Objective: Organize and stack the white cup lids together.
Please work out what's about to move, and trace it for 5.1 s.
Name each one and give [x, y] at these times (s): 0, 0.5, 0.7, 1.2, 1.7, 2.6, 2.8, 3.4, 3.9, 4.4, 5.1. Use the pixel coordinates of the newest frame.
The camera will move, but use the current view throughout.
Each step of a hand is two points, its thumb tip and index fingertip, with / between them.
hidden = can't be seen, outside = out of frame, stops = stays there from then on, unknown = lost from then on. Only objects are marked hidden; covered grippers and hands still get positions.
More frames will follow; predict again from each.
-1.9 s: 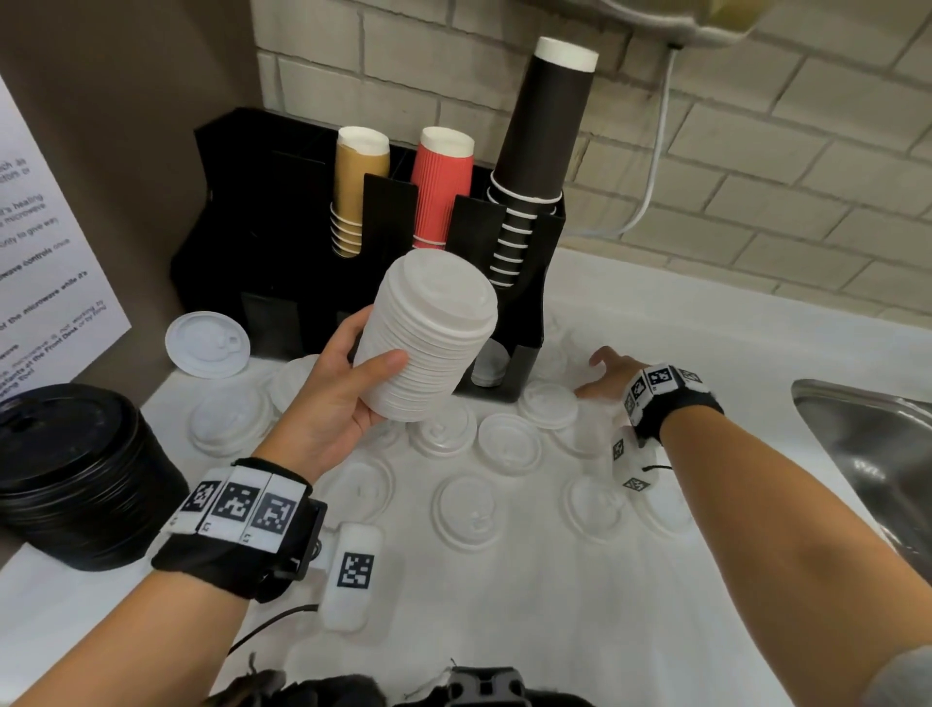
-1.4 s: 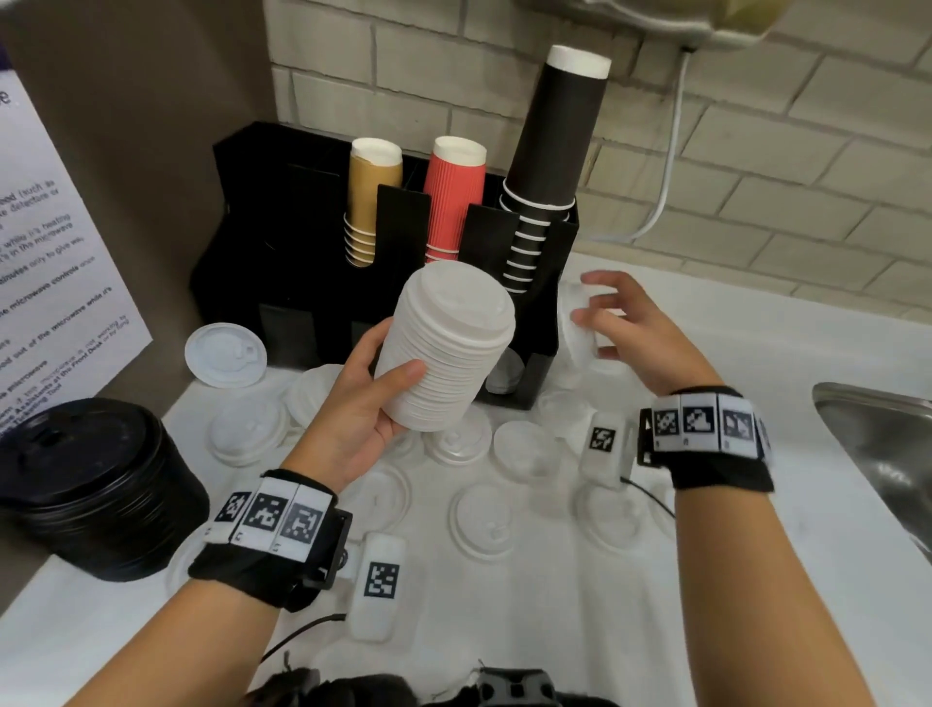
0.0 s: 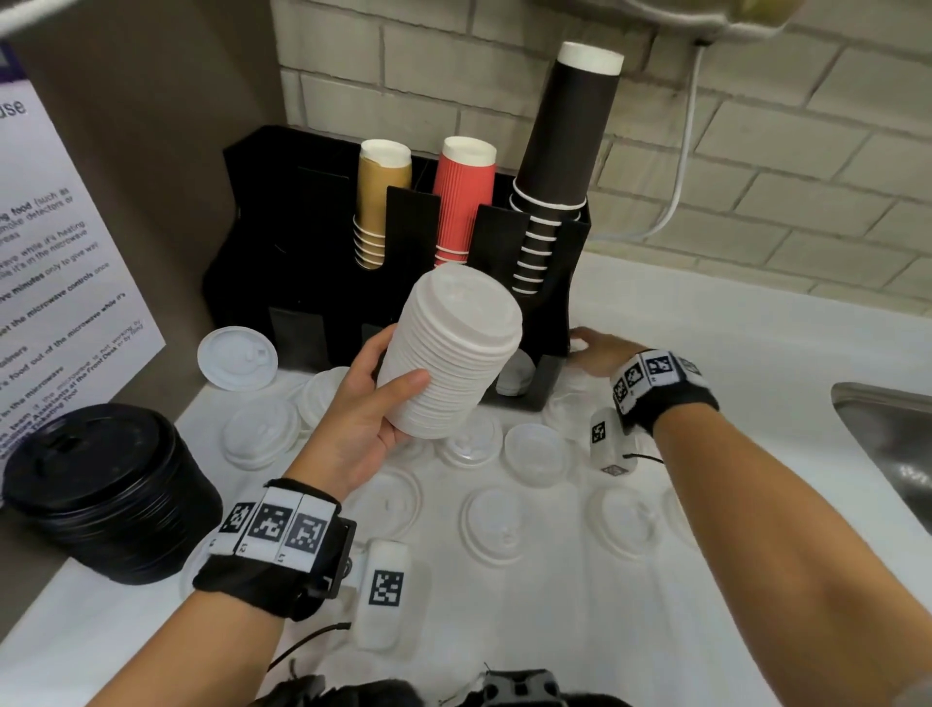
tall stack of large white lids: [450, 350] [437, 352] [439, 354] [452, 359] [441, 350] [445, 341] [450, 347] [475, 351] [485, 356] [452, 317] [438, 317]
white cup lid: hidden [575, 353] [605, 368] [618, 399] [626, 408] [626, 408] [626, 408] hidden hidden hidden hidden
large white cup lid: hidden hidden hidden hidden hidden hidden [671, 371] [527, 304] [516, 310] hidden hidden
left hand: [426, 378]/[415, 327] [405, 382]/[400, 330] [419, 385]/[404, 331] [428, 388]/[421, 333] [418, 379]/[410, 326] [431, 368]/[411, 318] [438, 375]/[417, 321] [452, 378]/[443, 329] [464, 386]/[450, 329] [434, 346]/[415, 300] [423, 349]/[403, 300]
right hand: [552, 362]/[565, 339] [557, 379]/[568, 346] [580, 367]/[589, 343] [582, 405]/[580, 369] [682, 361]/[659, 346] [651, 360]/[686, 348] [641, 355]/[669, 343] [515, 328]/[549, 250] [500, 338]/[512, 251] [595, 321]/[584, 314] [618, 367]/[603, 335]

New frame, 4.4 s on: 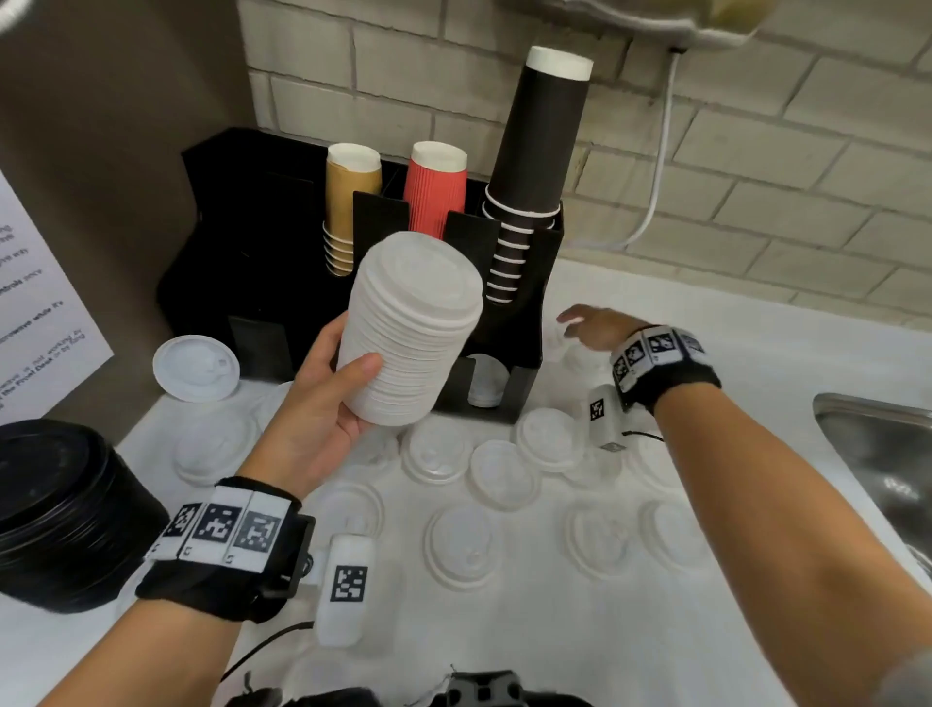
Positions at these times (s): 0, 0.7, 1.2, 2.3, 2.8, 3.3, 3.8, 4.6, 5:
tall stack of large white lids: [409, 328] [400, 325] [396, 326] [417, 365] [429, 377] [392, 370] [158, 250] [70, 229] [20, 217]
large white cup lid: hidden hidden [616, 383] [486, 322] [470, 316] [432, 302] hidden hidden hidden
large white cup lid: [197, 369] [197, 369] [197, 369] [197, 369] [197, 369] [197, 369] hidden hidden [287, 390]
left hand: [382, 360]/[376, 309] [371, 364]/[363, 309] [374, 365]/[359, 310] [407, 385]/[394, 339] [413, 408]/[403, 344] [379, 400]/[381, 337] [140, 272]/[182, 243] unknown
right hand: [572, 331]/[562, 323] [596, 378]/[582, 345] [587, 373]/[583, 348] [472, 356]/[513, 294] [459, 340]/[459, 295] [456, 298]/[460, 260] [240, 457]/[219, 405] unknown

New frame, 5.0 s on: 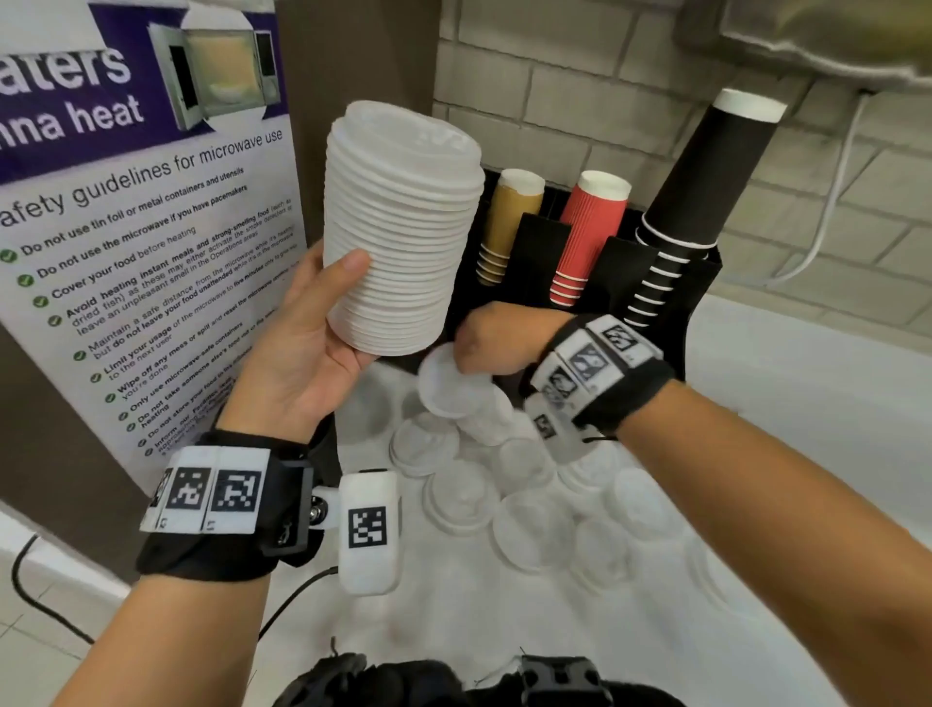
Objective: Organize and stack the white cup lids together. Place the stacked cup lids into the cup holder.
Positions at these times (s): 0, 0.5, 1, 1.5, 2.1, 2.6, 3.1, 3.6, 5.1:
tall stack of large white lids: [399, 229] [500, 281] [462, 308] [364, 352] [354, 385] [344, 393] [344, 386] stops
short stack of small white lids: [617, 402] [617, 402] [617, 402] [617, 402] [617, 402] [617, 402] [617, 402] hidden [486, 370]
left hand: [376, 249]/[370, 225] [473, 296]/[457, 274] [464, 311]/[434, 209] [378, 306]/[360, 288] [371, 329]/[345, 331] [377, 345]/[346, 351] [378, 347]/[355, 360] [483, 348]/[482, 333] [461, 334]/[502, 334]
right hand: [458, 357]/[471, 358] [489, 380]/[512, 294] [461, 383]/[469, 307] [391, 428]/[386, 356] [377, 445]/[383, 385] [357, 420]/[377, 363] [373, 429]/[390, 366] [616, 310]/[614, 313] [520, 381]/[511, 348]

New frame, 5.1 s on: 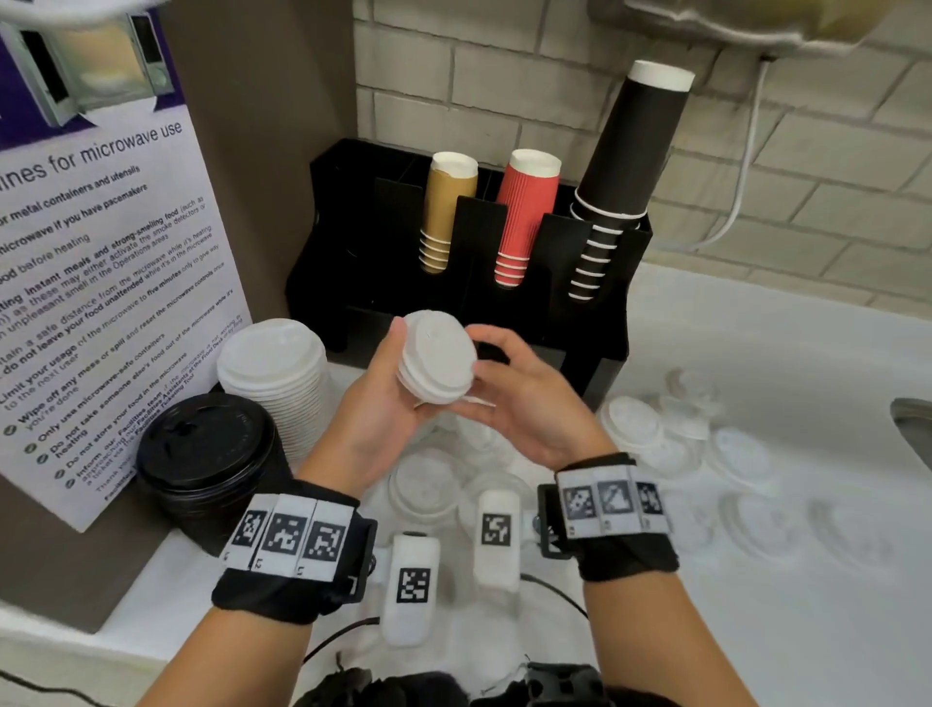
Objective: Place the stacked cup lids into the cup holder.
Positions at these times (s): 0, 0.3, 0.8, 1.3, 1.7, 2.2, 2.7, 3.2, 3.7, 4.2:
short stack of small white lids: [435, 357] [418, 372] [379, 352] [335, 319] [339, 315] [431, 367] [422, 359] [383, 348] [393, 368] [448, 393]
white cup lid: hidden hidden hidden hidden [390, 420] [446, 366] [437, 360] hidden hidden hidden
left hand: [401, 324]/[446, 319] [393, 327]/[428, 310] [384, 302]/[397, 295] [335, 275]/[356, 252] [363, 292]/[368, 251] [444, 331]/[464, 318] [448, 333]/[448, 299] [400, 324]/[391, 293] [404, 331]/[416, 310] [449, 351]/[470, 335]
right hand: [467, 364]/[456, 333] [413, 402]/[430, 329] [423, 362]/[432, 330] [331, 542]/[312, 496] [393, 478]/[369, 360] [415, 415]/[442, 325] [409, 410]/[435, 319] [422, 519]/[389, 445] [453, 415]/[460, 355] [457, 429]/[469, 356]

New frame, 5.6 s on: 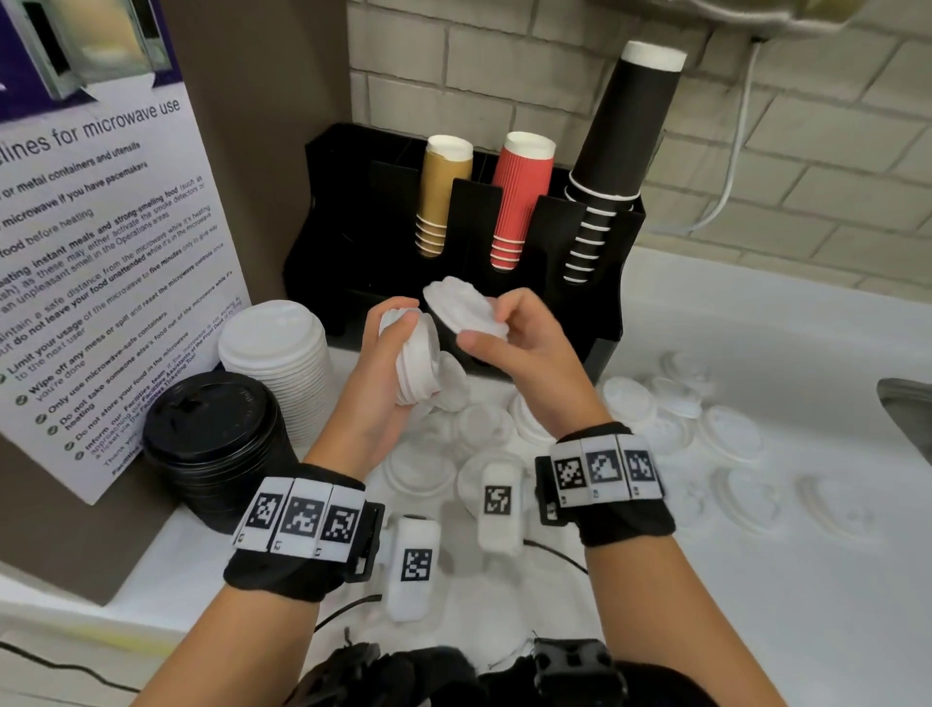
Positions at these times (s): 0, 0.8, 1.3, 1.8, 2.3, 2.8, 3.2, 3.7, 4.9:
short stack of small white lids: [414, 356] [413, 357] [392, 350] [407, 352] [414, 347] [392, 328] [397, 337] [411, 342] [398, 337]
small white cup lid: [466, 309] [432, 357] hidden hidden hidden hidden hidden hidden hidden
small white cup lid: hidden hidden [437, 363] [444, 340] [434, 346] hidden hidden hidden hidden
small white cup lid: hidden hidden hidden hidden hidden [433, 393] [456, 329] [439, 342] hidden
left hand: [410, 312]/[423, 301] [423, 314]/[426, 298] [389, 311]/[394, 296] [413, 312]/[415, 294] [418, 309]/[418, 291] [402, 299]/[388, 280] [412, 309]/[399, 287] [421, 309]/[415, 287] [414, 314]/[401, 285]
right hand: [456, 342]/[492, 325] [427, 365]/[435, 304] [422, 370]/[437, 342] [438, 371]/[435, 306] [422, 371]/[432, 307] [413, 372]/[427, 348] [458, 318]/[449, 296] [439, 351]/[435, 305] [444, 324]/[425, 299]

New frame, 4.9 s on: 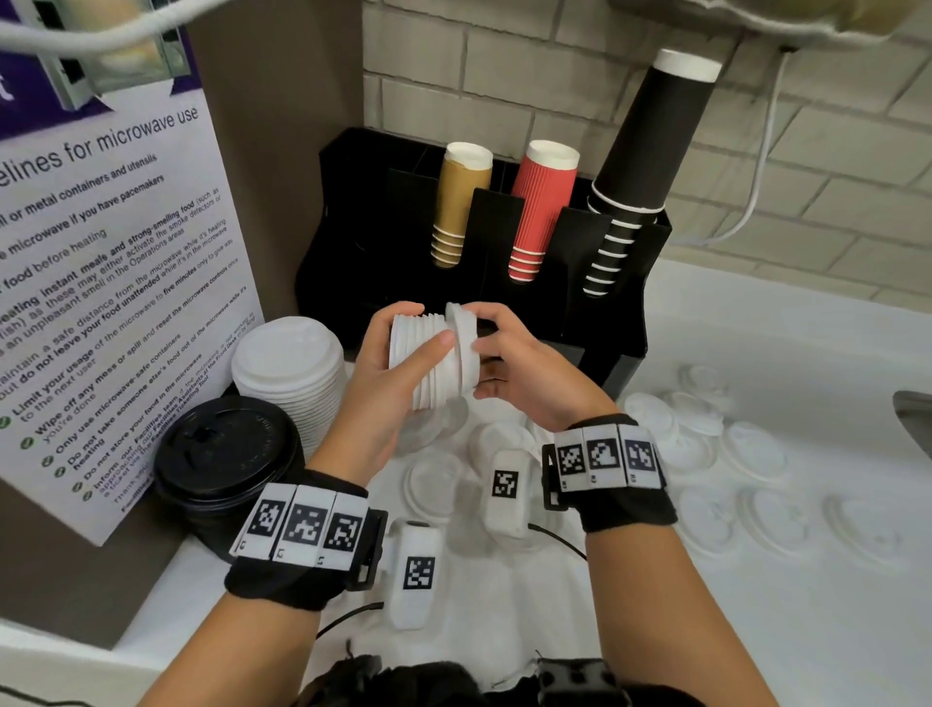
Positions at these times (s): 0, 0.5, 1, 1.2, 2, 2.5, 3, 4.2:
short stack of small white lids: [425, 360] [415, 341] [401, 315] [389, 316] [439, 353] [418, 344] [421, 354] [468, 383]
small white cup lid: [463, 350] [442, 338] hidden hidden hidden hidden hidden hidden
small white cup lid: hidden hidden [406, 414] [408, 412] [474, 352] hidden hidden hidden
small white cup lid: hidden hidden hidden hidden [442, 418] [442, 418] [454, 391] [516, 388]
left hand: [444, 336]/[427, 304] [440, 316]/[413, 285] [424, 294]/[385, 264] [411, 293]/[373, 260] [461, 331]/[437, 294] [445, 326]/[414, 288] [448, 337]/[413, 297] [494, 363]/[462, 323]
right hand: [471, 345]/[450, 318] [447, 337]/[430, 302] [404, 449]/[386, 387] [412, 435]/[393, 377] [477, 374]/[465, 310] [467, 335]/[452, 328] [485, 382]/[478, 377] [500, 376]/[495, 328]

